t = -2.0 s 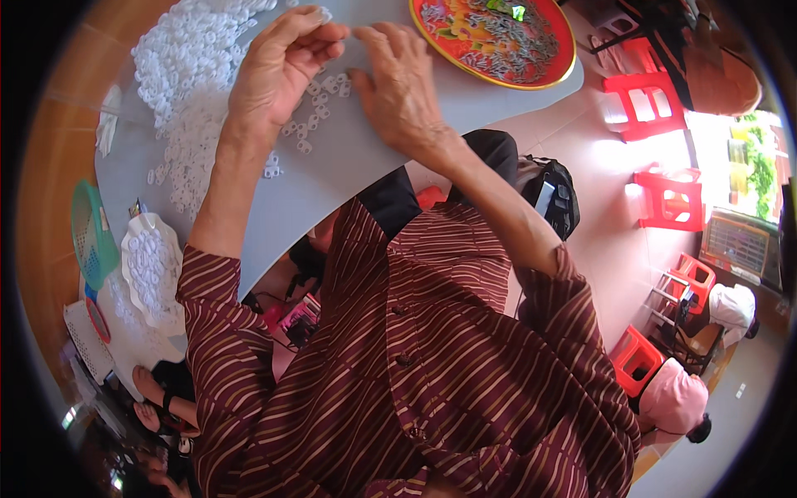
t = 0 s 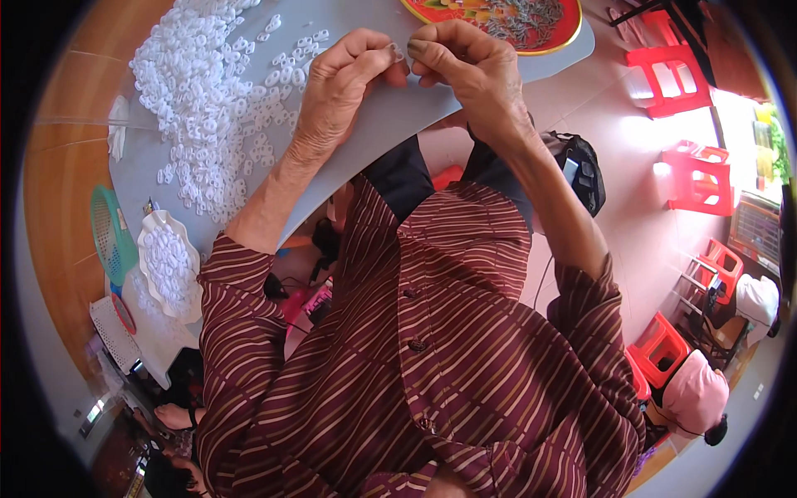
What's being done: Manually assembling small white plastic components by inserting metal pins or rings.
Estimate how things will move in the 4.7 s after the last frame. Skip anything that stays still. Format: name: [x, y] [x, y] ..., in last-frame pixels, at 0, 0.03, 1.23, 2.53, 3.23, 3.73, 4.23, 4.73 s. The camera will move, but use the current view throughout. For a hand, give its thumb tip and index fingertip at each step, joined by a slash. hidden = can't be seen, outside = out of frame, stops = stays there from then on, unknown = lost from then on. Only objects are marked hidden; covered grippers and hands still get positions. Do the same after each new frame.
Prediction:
small white plastic base piece: [401, 55] [401, 56] [404, 57] [407, 57] [410, 54] [412, 52] [418, 43] [418, 45]
small white plastic cover piece: hidden hidden hidden hidden [277, 22] [288, 14] [395, 42] [404, 43]
left hand: [385, 51]/[398, 55] [386, 52]/[399, 56] [398, 60]/[406, 65] [397, 60]/[410, 59] [270, 29]/[270, 23] [280, 20]/[287, 21] [388, 45]/[399, 42] [396, 43]/[400, 33]
right hand: [417, 48]/[412, 44] [418, 47]/[414, 41] [415, 51]/[414, 51] [417, 57]/[419, 59] unknown

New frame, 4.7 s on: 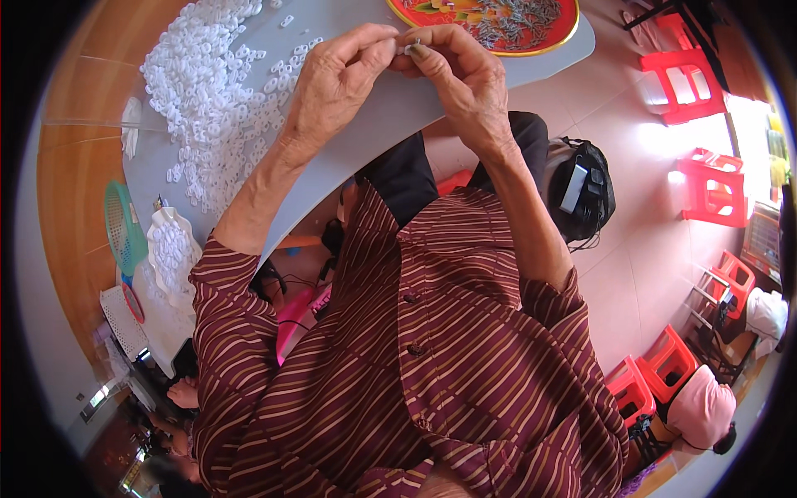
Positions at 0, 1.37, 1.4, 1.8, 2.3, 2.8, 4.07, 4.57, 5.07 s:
small white plastic base piece: [410, 50] [407, 57] [407, 57] [408, 54] [402, 65] [400, 68] [409, 72] [412, 69] hidden
small white plastic cover piece: [398, 47] [398, 37] [398, 37] [405, 39] [401, 53] [401, 57] [409, 71] [412, 68] hidden
left hand: [389, 48]/[394, 38] [376, 34]/[385, 28] [379, 36]/[386, 30] [397, 44]/[398, 43] [385, 47]/[386, 50] [389, 53]/[390, 54] [393, 61]/[397, 67] [398, 71]/[400, 82] [364, 75]/[376, 94]
right hand: [419, 48]/[410, 42] [409, 57]/[414, 27] [409, 57]/[414, 26] [413, 55]/[414, 27] [397, 74]/[401, 42] [397, 76]/[401, 49] [400, 82]/[409, 69] [412, 68]/[413, 58] outside

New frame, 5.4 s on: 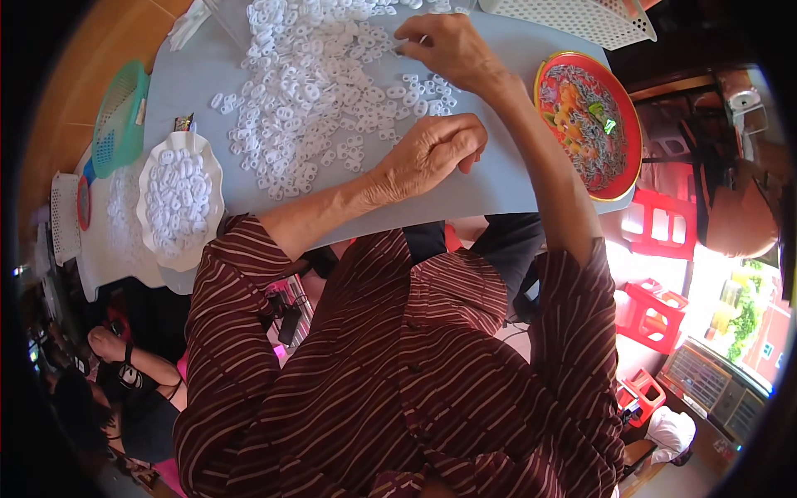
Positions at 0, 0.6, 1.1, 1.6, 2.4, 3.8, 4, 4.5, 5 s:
small white plastic base piece: hidden hidden [499, 104] [497, 118] [506, 161] stops
left hand: [483, 131]/[474, 153] [485, 135]/[475, 153] [494, 118]/[490, 119] [498, 127]/[498, 123] [505, 156]/[502, 161] [502, 158]/[502, 158] [502, 154]/[503, 154] [500, 150]/[506, 152] [500, 153]/[503, 159]
right hand: [407, 44]/[404, 33] [417, 57]/[418, 49] [514, 97]/[500, 102] [510, 125]/[509, 117] [575, 113]/[568, 101] [555, 100]/[565, 90] [573, 120]/[578, 117] [527, 158]/[522, 145] [524, 157]/[529, 138]

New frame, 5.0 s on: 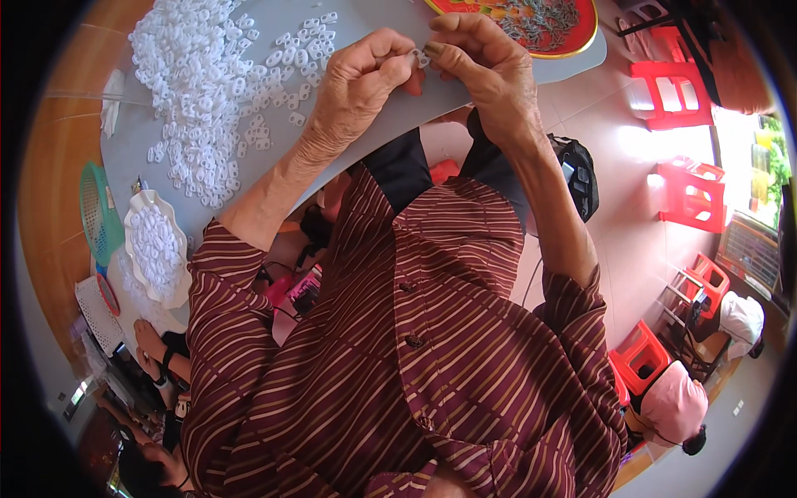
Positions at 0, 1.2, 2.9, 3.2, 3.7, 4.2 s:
small white plastic base piece: [421, 57] [419, 57] [428, 46] [425, 48] [431, 35] [417, 35]
small white plastic cover piece: hidden hidden [271, 18] outside [408, 25] [398, 34]
left hand: [407, 58]/[418, 63] [405, 58]/[418, 56] [255, 23]/[254, 17] [288, 13]/[287, 8] [397, 24]/[408, 31] [390, 39]/[396, 27]
right hand: [435, 49]/[433, 27] [423, 46]/[425, 53] [428, 44]/[426, 48] [427, 44]/[423, 45] [446, 31]/[431, 32] [432, 29]/[414, 28]

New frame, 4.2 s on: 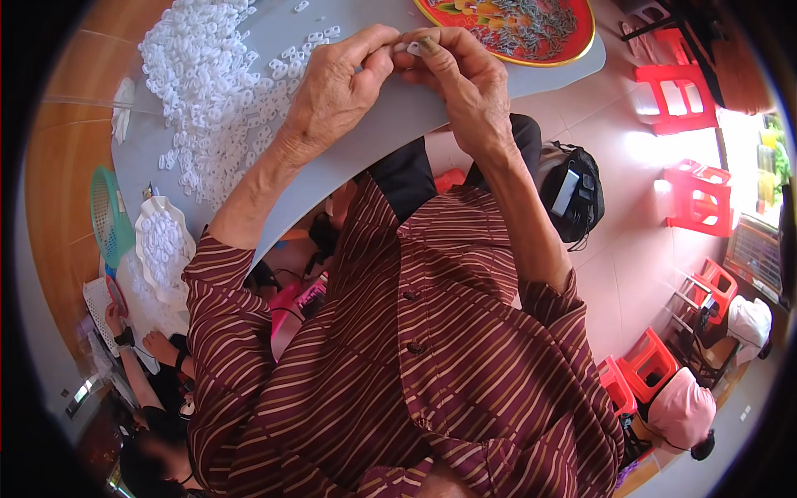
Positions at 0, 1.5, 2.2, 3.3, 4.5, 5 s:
small white plastic base piece: [415, 49] [406, 58] [405, 64] [401, 65] [407, 73] [411, 65]
small white plastic cover piece: [397, 47] [395, 33] [398, 50] [403, 52] [407, 71] [411, 63]
left hand: [390, 53]/[395, 40] [373, 34]/[381, 27] [374, 46]/[390, 38] [392, 47]/[388, 50] [395, 63]/[395, 60] [398, 55]/[394, 64]
right hand: [429, 42]/[413, 41] [419, 52]/[416, 38] [409, 63]/[411, 40] [397, 73]/[403, 44] [398, 88]/[410, 69] [405, 75]/[410, 62]

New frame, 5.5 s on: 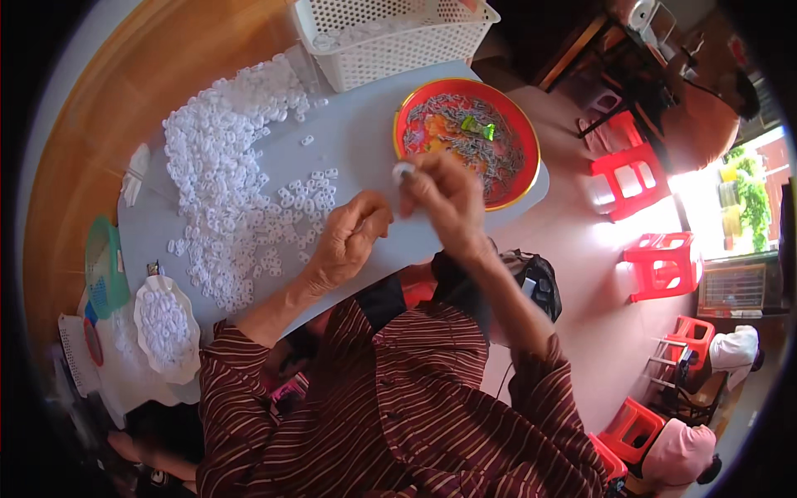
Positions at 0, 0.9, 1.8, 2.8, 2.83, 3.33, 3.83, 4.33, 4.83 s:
left hand: [382, 212]/[385, 217] [334, 227]/[340, 235] [338, 227]/[340, 242] [355, 211]/[359, 210] [365, 214]/[368, 211] [370, 242]/[373, 230] [370, 236]/[371, 227] [377, 236]/[375, 228] [368, 230]/[366, 220]
right hand: [411, 167]/[408, 166] [249, 157]/[239, 140] [265, 118]/[268, 104] [345, 158]/[338, 146] [343, 157]/[336, 147] [355, 128]/[355, 125] [349, 144]/[344, 136] [305, 180]/[298, 166] [352, 165]/[350, 158]

